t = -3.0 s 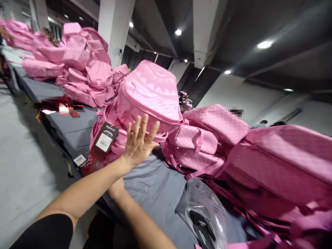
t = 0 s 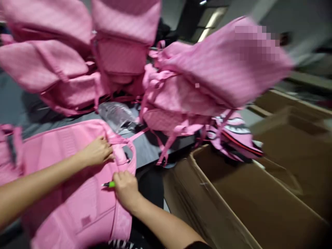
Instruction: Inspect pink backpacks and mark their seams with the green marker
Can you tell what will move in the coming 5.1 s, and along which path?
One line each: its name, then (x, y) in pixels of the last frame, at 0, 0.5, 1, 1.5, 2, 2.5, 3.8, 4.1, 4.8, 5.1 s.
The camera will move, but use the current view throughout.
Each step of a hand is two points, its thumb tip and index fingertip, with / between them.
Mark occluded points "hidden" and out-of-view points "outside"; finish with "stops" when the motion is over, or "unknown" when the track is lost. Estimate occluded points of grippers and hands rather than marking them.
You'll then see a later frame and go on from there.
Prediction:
green marker: (109, 185) (112, 181) (119, 161) (119, 161) (126, 157) (123, 157) (126, 178) (127, 179) (130, 182) (134, 175)
pink patterned backpack: (75, 187) (81, 178) (70, 172) (66, 164) (66, 163) (65, 160) (67, 204) outside (111, 199) (114, 192)
left hand: (119, 156)/(111, 154) (108, 145)/(103, 144) (111, 160)/(108, 151) (110, 155)/(108, 153) (108, 156)/(107, 156) (109, 155)/(107, 155) (104, 156)/(102, 151) (107, 191)/(105, 176) (110, 157)/(120, 133) (111, 154)/(122, 135)
right hand: (111, 181)/(116, 180) (116, 177)/(119, 176) (119, 163)/(118, 153) (118, 155)/(116, 152) (113, 155)/(118, 156) (110, 156)/(115, 157) (112, 169)/(115, 156) unknown

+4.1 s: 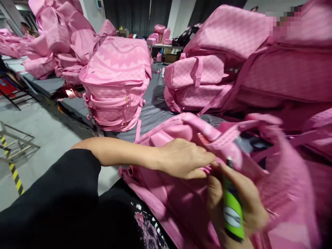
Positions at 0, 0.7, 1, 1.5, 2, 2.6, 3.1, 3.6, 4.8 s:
green marker: (219, 188) (222, 194) (229, 194) (223, 172) (223, 174) (221, 170) (218, 171) (216, 171) (212, 177)
pink patterned backpack: (192, 190) (193, 189) (198, 188) (194, 180) (194, 179) (196, 175) (194, 172) (191, 172) (186, 184)
left hand: (208, 174)/(207, 164) (200, 158)/(233, 146) (204, 156)/(234, 151) (206, 153)/(225, 144) (209, 157)/(236, 155) (204, 152)/(225, 146) (206, 148)/(224, 140) (208, 153)/(224, 142) (204, 157)/(220, 146)

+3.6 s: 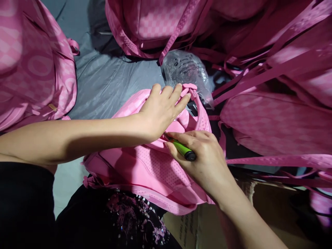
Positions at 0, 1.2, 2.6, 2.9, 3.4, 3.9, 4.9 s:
green marker: (181, 148) (176, 169) (125, 187) (124, 179) (114, 160) (115, 157) (106, 156)
pink patterned backpack: (153, 154) (148, 178) (138, 189) (143, 187) (136, 177) (134, 172) (129, 169)
left hand: (171, 120)/(190, 97) (166, 131)/(185, 108) (85, 161)/(88, 125) (90, 156)/(90, 119) (91, 145)/(97, 110) (93, 139)/(101, 109) (95, 139)/(100, 109)
right hand: (165, 142)/(163, 136) (165, 154)/(158, 152) (117, 187)/(117, 187) (112, 182)/(111, 172) (106, 162)/(104, 152) (107, 158)/(106, 149) (100, 158)/(99, 150)

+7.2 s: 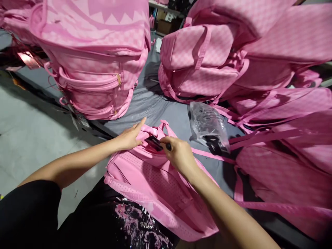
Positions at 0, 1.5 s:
green marker: (165, 145) (202, 164)
left hand: (142, 143)/(145, 118) (134, 150)/(132, 133)
right hand: (164, 145)/(159, 144) (170, 153)/(165, 157)

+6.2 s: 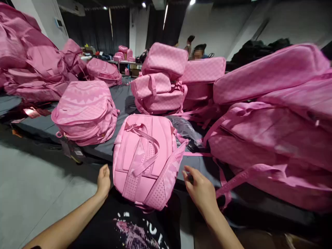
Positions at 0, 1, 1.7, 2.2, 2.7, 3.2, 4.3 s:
green marker: hidden (174, 171) (174, 171) (190, 156) (184, 158) (180, 157) (177, 159)
pink patterned backpack: (145, 159) (145, 160) (145, 156) (145, 149) (144, 147) (145, 146) (149, 150)
left hand: (111, 162)/(116, 159) (175, 156)/(169, 148) (165, 130)/(160, 125) (164, 154)/(163, 145) (163, 153)/(163, 149) (165, 149)/(162, 150) (164, 146)/(164, 149)
right hand: (184, 171)/(182, 166) (167, 167)/(171, 172) (166, 166)/(171, 171) (199, 147)/(189, 147) (175, 150)/(174, 152) (171, 149)/(170, 153) (168, 151)/(169, 154)

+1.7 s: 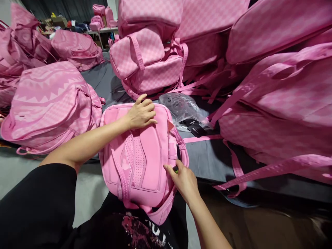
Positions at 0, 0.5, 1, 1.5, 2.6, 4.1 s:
green marker: (175, 169) (195, 164) (186, 160) (181, 158) (177, 161) (174, 182)
pink patterned backpack: (137, 156) (137, 148) (135, 146) (135, 144) (141, 149) (160, 182)
left hand: (157, 121)/(151, 114) (160, 152)/(158, 140) (158, 151)/(158, 146) (160, 147)/(157, 147) (158, 144)/(159, 146) (160, 147)/(173, 125)
right hand: (165, 164)/(171, 168) (210, 153)/(192, 146) (172, 151)/(172, 150) (167, 148)/(167, 152) (164, 150)/(166, 152) (164, 173)/(164, 164)

